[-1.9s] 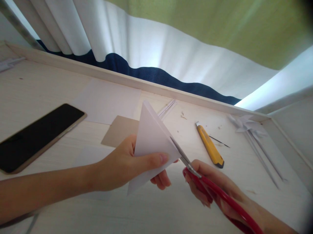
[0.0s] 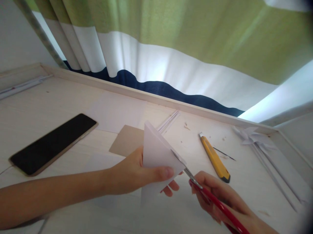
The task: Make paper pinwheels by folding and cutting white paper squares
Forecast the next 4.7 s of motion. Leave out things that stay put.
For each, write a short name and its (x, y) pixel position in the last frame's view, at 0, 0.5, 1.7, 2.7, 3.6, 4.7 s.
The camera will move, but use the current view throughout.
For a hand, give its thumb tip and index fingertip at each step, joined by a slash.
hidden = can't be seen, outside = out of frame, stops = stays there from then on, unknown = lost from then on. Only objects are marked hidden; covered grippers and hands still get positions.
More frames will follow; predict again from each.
folded white paper triangle: (158, 158) (155, 157) (158, 169) (159, 176) (159, 177) (160, 182)
red-handled scissors: (203, 191) (201, 191) (196, 194) (196, 198) (195, 198) (192, 200)
left hand: (177, 173)/(178, 174) (175, 161)/(175, 169) (176, 169)/(178, 173) (178, 177)/(180, 177) (178, 178)/(181, 183) (179, 180)/(180, 185)
right hand: (211, 199)/(194, 198) (204, 200)/(193, 195) (199, 204)/(189, 202) (199, 213)/(188, 204) (201, 218)/(184, 204) (194, 212)/(185, 208)

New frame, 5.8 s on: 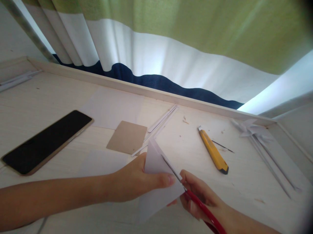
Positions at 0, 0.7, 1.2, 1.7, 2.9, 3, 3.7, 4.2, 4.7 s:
folded white paper triangle: (159, 180) (161, 179) (161, 180) (160, 180) (161, 183) (161, 183) (163, 186) (163, 188) (163, 190)
red-handled scissors: (189, 194) (191, 187) (191, 188) (191, 188) (190, 189) stops
left hand: (177, 180)/(180, 186) (166, 154)/(160, 172) (167, 155)/(160, 174) (167, 155)/(158, 175) (168, 157)/(161, 178) (169, 158)/(162, 178) (168, 160)/(162, 181) (170, 162)/(161, 183) (169, 165)/(163, 184)
right hand: (189, 207)/(180, 200) (194, 200)/(187, 197) (193, 199)/(187, 196) (193, 197)/(185, 198) (190, 198)/(185, 198) (190, 198)/(186, 199) (191, 199)/(185, 202) (190, 201)/(182, 197) (191, 202)/(183, 200)

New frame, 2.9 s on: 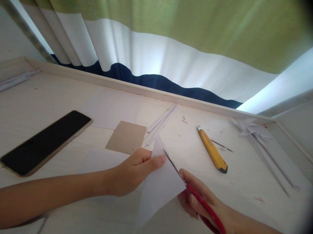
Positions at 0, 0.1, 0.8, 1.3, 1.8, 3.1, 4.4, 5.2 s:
folded white paper triangle: (160, 182) (160, 182) (161, 185) (161, 187) (162, 189) (164, 199) (165, 194) (163, 192)
left hand: (167, 157)/(160, 177) (167, 157)/(161, 177) (167, 159)/(161, 180) (169, 161)/(160, 182) (168, 165)/(162, 183) (172, 176)/(166, 196) (164, 158)/(149, 174) (162, 157)/(149, 173)
right hand: (189, 197)/(184, 198) (189, 197)/(184, 198) (190, 198)/(184, 201) (189, 200)/(181, 196) (190, 201)/(182, 199) (189, 210)/(178, 201) (187, 203)/(176, 200) (184, 201)/(172, 201)

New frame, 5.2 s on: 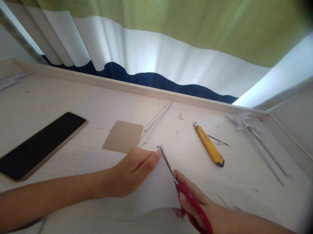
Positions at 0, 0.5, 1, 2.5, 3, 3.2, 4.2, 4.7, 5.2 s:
folded white paper triangle: (159, 189) (157, 190) (157, 189) (159, 169) (161, 166) (166, 156) (155, 158) (157, 162) (150, 158)
red-handled scissors: (180, 187) (179, 191) (178, 191) (192, 162) (197, 157) (199, 151) (188, 161) (184, 169) (185, 175)
left hand: (158, 154)/(145, 171) (158, 156)/(145, 171) (156, 156)/(145, 172) (156, 140)/(148, 158) (160, 142)/(161, 164) (171, 168)/(169, 178) (170, 168)/(160, 186) (172, 176)/(167, 188) (163, 165)/(153, 186)
right hand: (180, 197)/(170, 197) (180, 199)/(169, 200) (178, 211)/(165, 204) (178, 178)/(182, 166) (180, 168)/(187, 162) (184, 160)/(189, 157) (190, 176)/(179, 166) (170, 191)/(176, 174) (187, 190)/(172, 184)

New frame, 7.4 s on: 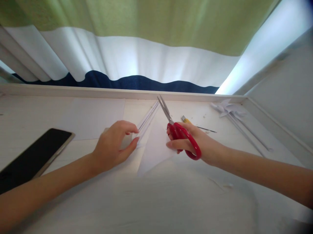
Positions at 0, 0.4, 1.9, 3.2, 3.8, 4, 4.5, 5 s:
folded white paper triangle: (156, 147) (146, 189) (148, 152) (154, 180) (156, 186) (156, 186) (156, 187) (157, 189)
red-handled scissors: (176, 129) (166, 148) (195, 145) (207, 179) (206, 183) (205, 182) (203, 182) (200, 177)
left hand: (138, 141)/(139, 134) (150, 171)/(159, 173) (151, 146)/(158, 159) (153, 175)/(160, 195) (152, 182)/(160, 206) (153, 181)/(161, 202) (154, 181)/(160, 202) (155, 181)/(164, 199)
right hand: (168, 146)/(169, 136) (157, 174)/(161, 163) (186, 155)/(179, 142) (200, 196)/(193, 183) (200, 203)/(194, 191) (201, 206)/(195, 192) (202, 206)/(198, 195) (205, 202)/(195, 185)

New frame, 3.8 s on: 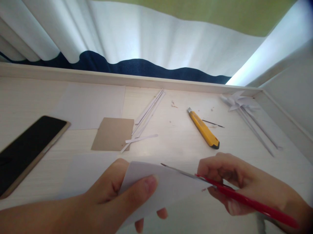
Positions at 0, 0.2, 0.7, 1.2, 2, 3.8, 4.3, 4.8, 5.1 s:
folded white paper triangle: (160, 190) (161, 190) (160, 191) (162, 193) (162, 197) (162, 200) stops
red-handled scissors: (216, 185) (216, 185) (214, 185) (209, 178) (203, 181) (210, 192) (211, 193) (210, 192) (207, 189)
left hand: (157, 186)/(165, 214) (158, 184)/(166, 209) (159, 184)/(165, 209) (160, 185)/(170, 203) (164, 191)/(166, 216) (159, 194)/(164, 221) (144, 201)/(151, 227) (159, 192)/(165, 219) (157, 195)/(159, 223)
right hand: (209, 207)/(200, 191) (211, 212)/(202, 193) (212, 213)/(206, 198) (213, 205)/(202, 187) (208, 194)/(186, 192) (219, 212)/(198, 204) (212, 211)/(199, 203) (208, 209)/(200, 204) (208, 205)/(199, 200)

